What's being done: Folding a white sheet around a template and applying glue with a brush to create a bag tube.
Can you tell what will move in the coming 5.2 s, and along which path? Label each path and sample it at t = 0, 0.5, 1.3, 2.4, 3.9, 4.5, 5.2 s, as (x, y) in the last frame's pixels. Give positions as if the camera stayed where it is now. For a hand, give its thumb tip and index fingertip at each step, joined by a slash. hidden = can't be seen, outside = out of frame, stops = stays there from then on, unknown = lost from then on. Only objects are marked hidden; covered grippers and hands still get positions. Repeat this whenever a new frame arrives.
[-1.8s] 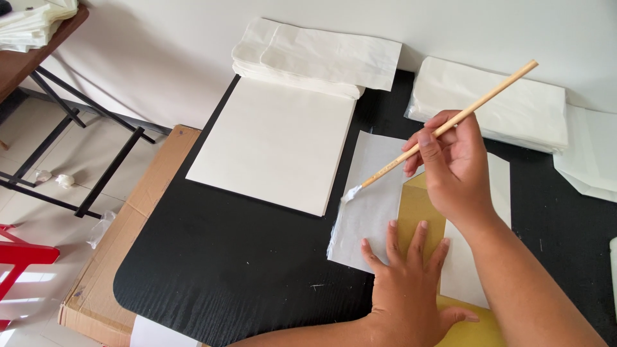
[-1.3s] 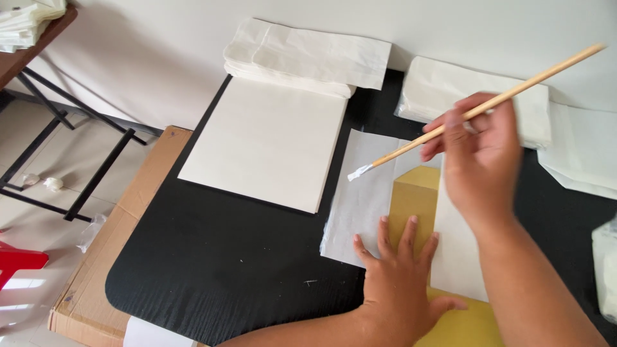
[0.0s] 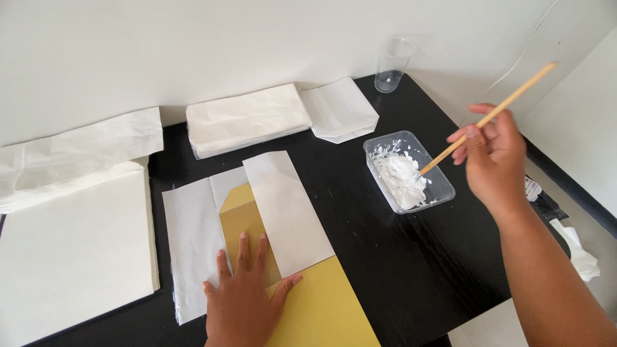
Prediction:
long wooden glue brush: (485, 120) (479, 120) (511, 118) (480, 129) (515, 163) (512, 151) (390, 132)
right hand: (470, 124)/(468, 112) (470, 125)/(463, 108) (513, 104)/(512, 105) (472, 125)/(473, 127) (495, 167)/(490, 157) (500, 148)/(500, 142) (403, 104)/(406, 96)

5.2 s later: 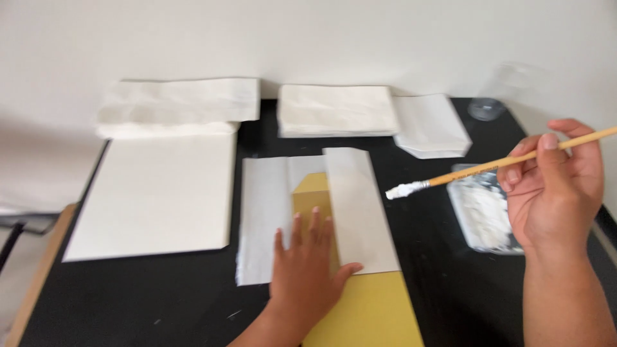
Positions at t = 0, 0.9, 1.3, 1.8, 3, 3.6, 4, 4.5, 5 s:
long wooden glue brush: (516, 161) (268, 136) (272, 131) (274, 130) (270, 131) (281, 117) (285, 117) (283, 125) (287, 121)
left hand: (361, 266)/(328, 217) (362, 269)/(338, 224) stops
right hand: (545, 135)/(551, 128) (258, 136)/(253, 130) (262, 133)/(257, 124) (262, 132)/(260, 125) (258, 127)/(266, 126) (265, 117)/(273, 112) (272, 112)/(272, 89) (277, 125)/(269, 107) (279, 120)/(276, 106)

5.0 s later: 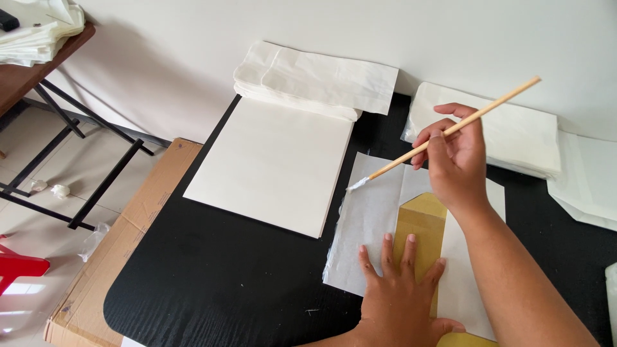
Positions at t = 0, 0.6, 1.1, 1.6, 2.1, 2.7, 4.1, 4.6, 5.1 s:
long wooden glue brush: (443, 134) (441, 129) outside outside outside outside outside outside outside
left hand: (468, 329)/(443, 260) (467, 329)/(442, 259) (456, 319)/(432, 257) (467, 317)/(443, 259) (466, 309)/(448, 273) (459, 302)/(439, 270) (460, 301)/(438, 273) stops
right hand: (435, 130)/(436, 114) (432, 119)/(440, 116) outside outside outside outside outside outside outside

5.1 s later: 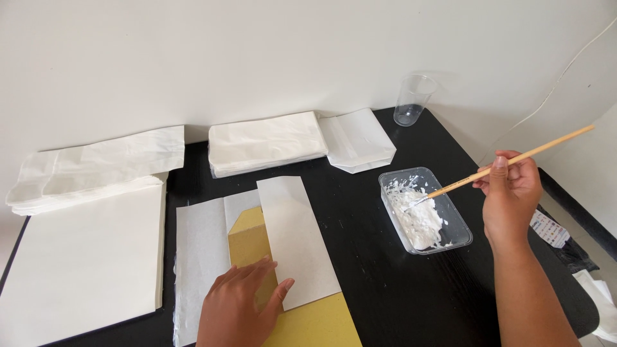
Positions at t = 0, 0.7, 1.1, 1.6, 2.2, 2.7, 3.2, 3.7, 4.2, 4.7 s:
long wooden glue brush: (498, 168) (461, 151) (238, 139) (179, 165) (181, 166) (179, 169) (189, 156) (189, 159) (195, 154) (198, 160)
left hand: (292, 283)/(275, 269) (309, 305)/(294, 264) (298, 295)/(280, 249) (300, 295)/(281, 252) (303, 293)/(283, 251) (304, 294)/(283, 252) (303, 293)/(283, 251) (303, 293)/(283, 252) (299, 291)/(281, 251) (297, 292)/(282, 253)
right hand: (500, 157)/(496, 156) (499, 128)/(489, 134) (236, 125)/(232, 119) (168, 167)/(165, 163) (169, 169)/(167, 163) (168, 173)/(165, 168) (176, 160)/(177, 154) (176, 160)/(178, 155) (183, 156)/(188, 152) (186, 151)/(201, 156)

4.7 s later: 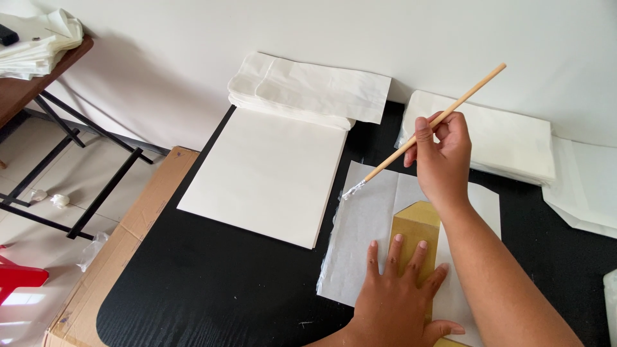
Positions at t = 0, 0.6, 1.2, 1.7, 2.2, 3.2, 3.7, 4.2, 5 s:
long wooden glue brush: (424, 131) (418, 135) (443, 124) (434, 127) (438, 130) (434, 131) (443, 125) (446, 125) (452, 125)
right hand: (420, 115)/(428, 128) (414, 119)/(422, 132) (444, 114)/(439, 110) (435, 121)/(424, 105) (430, 124)/(428, 121) (426, 124)/(427, 118) (434, 120)/(436, 116) (432, 118)/(437, 119) (441, 117)/(445, 122)

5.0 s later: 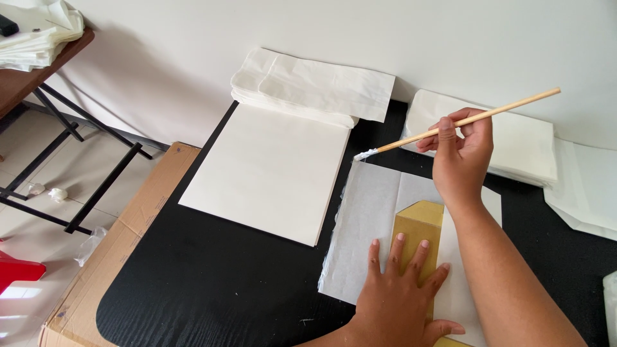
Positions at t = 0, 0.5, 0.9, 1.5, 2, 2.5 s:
long wooden glue brush: (457, 124) (460, 128) (467, 124) (456, 128) (460, 125) outside
right hand: (447, 116)/(451, 121) (453, 124)/(457, 115) (465, 113)/(469, 115) (452, 114)/(457, 123) (449, 115)/(456, 121) outside

